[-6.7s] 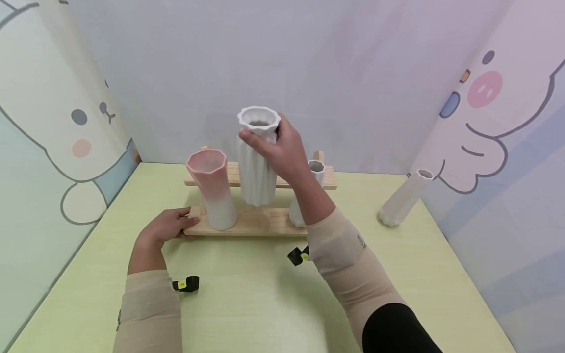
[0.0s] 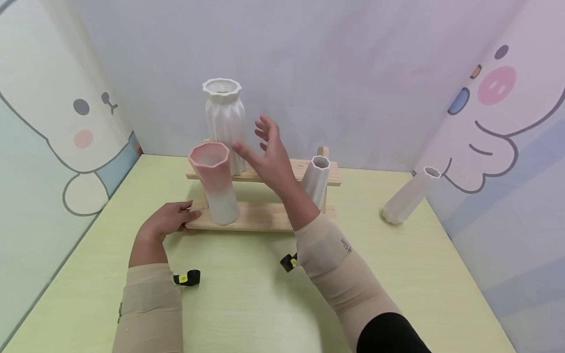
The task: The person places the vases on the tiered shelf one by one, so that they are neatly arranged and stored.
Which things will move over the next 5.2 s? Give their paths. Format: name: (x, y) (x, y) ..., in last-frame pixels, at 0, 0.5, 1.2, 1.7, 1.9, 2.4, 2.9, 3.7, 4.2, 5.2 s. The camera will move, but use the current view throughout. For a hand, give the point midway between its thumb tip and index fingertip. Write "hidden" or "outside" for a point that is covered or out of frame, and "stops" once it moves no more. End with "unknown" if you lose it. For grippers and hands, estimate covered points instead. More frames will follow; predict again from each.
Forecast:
right hand: (246, 126) (252, 140) (267, 168) (279, 186) (288, 190) (313, 190) (339, 181) (385, 165) (422, 159) (430, 172)

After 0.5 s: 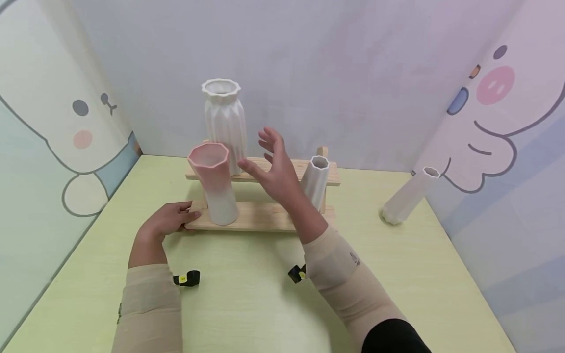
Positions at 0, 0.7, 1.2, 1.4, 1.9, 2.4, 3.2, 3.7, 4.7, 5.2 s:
right hand: (251, 140) (266, 169) (278, 186) (288, 190) (313, 190) (339, 181) (384, 165) (421, 159) (429, 172) (422, 175)

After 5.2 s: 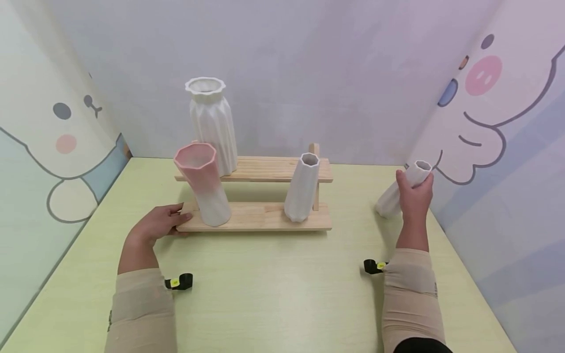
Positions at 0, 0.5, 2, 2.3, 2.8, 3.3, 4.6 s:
slim white tapered vase: (400, 190) (403, 190) (389, 181) (384, 181) (379, 182) (379, 179) (374, 165)
right hand: (414, 168) (417, 165) (395, 155) (390, 155) (387, 156) (386, 151) (380, 136)

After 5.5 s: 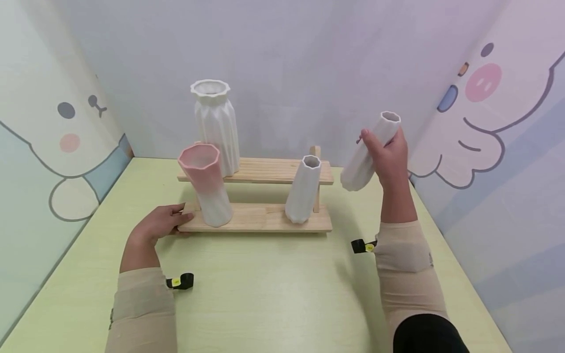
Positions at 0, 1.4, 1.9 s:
slim white tapered vase: (369, 152) (351, 139) (340, 137)
right hand: (374, 124) (350, 111) (336, 110)

